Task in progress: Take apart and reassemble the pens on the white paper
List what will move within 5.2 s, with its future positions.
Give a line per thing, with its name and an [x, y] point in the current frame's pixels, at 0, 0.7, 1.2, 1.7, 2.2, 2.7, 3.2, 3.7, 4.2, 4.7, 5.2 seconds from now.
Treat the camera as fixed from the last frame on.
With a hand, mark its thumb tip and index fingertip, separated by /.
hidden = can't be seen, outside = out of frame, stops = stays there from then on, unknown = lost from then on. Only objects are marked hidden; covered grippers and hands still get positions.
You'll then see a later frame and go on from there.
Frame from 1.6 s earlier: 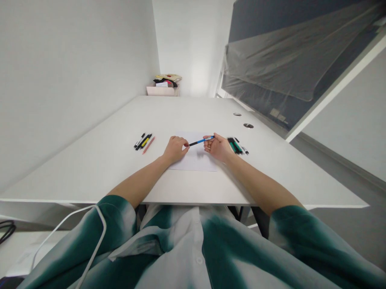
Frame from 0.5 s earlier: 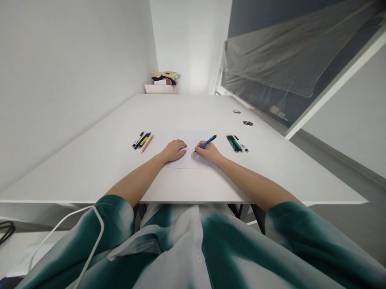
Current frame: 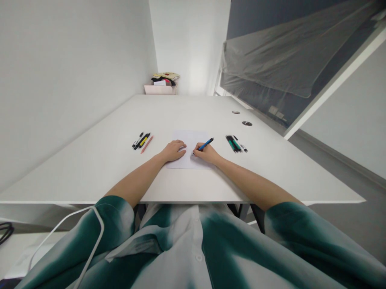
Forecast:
blue pen with black grip: [203, 146] [208, 142] [199, 141] [199, 140] [197, 143] [193, 149] [194, 151] [227, 143] stops
left hand: [185, 151]/[187, 148] [190, 150]/[192, 145] [187, 147]/[188, 147] [187, 148]/[188, 148] [184, 146]/[186, 146] [180, 143]/[183, 142] [183, 146]/[184, 138] [183, 143]/[181, 136] [183, 143]/[181, 139] stops
right hand: [194, 152]/[196, 154] [195, 145]/[196, 146] [208, 129]/[199, 139] [210, 132]/[200, 138] [204, 137]/[197, 141] [196, 151]/[197, 153] [196, 152]/[201, 156] [228, 143]/[231, 147] [230, 145]/[231, 147] stops

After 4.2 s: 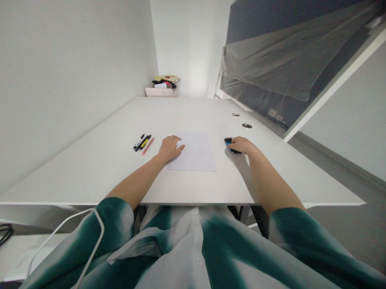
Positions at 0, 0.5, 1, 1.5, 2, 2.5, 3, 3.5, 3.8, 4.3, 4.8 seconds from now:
right hand: [229, 147]/[231, 149] [230, 148]/[231, 149] [230, 147]/[231, 149] [231, 147]/[232, 149] [231, 147]/[232, 149] [221, 140]/[221, 142] [203, 150]/[204, 146] [204, 150]/[204, 147] [204, 150]/[204, 146] [204, 150]/[204, 147] [204, 148]/[205, 143]

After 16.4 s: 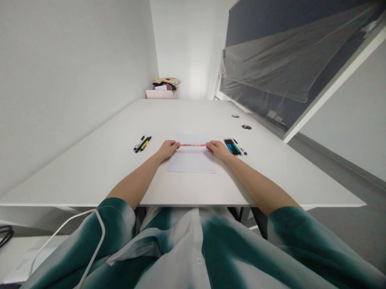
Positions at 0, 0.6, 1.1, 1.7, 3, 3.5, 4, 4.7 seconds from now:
left hand: [180, 144]/[178, 149] [180, 144]/[179, 147] [182, 145]/[183, 146] [183, 146]/[183, 147] [186, 142]/[184, 149] stops
right hand: [205, 143]/[207, 150] [205, 144]/[207, 149] [204, 148]/[204, 147] [205, 148]/[202, 146] [200, 147]/[201, 155] [200, 147]/[200, 153] [201, 146]/[202, 152] [198, 149]/[195, 149]

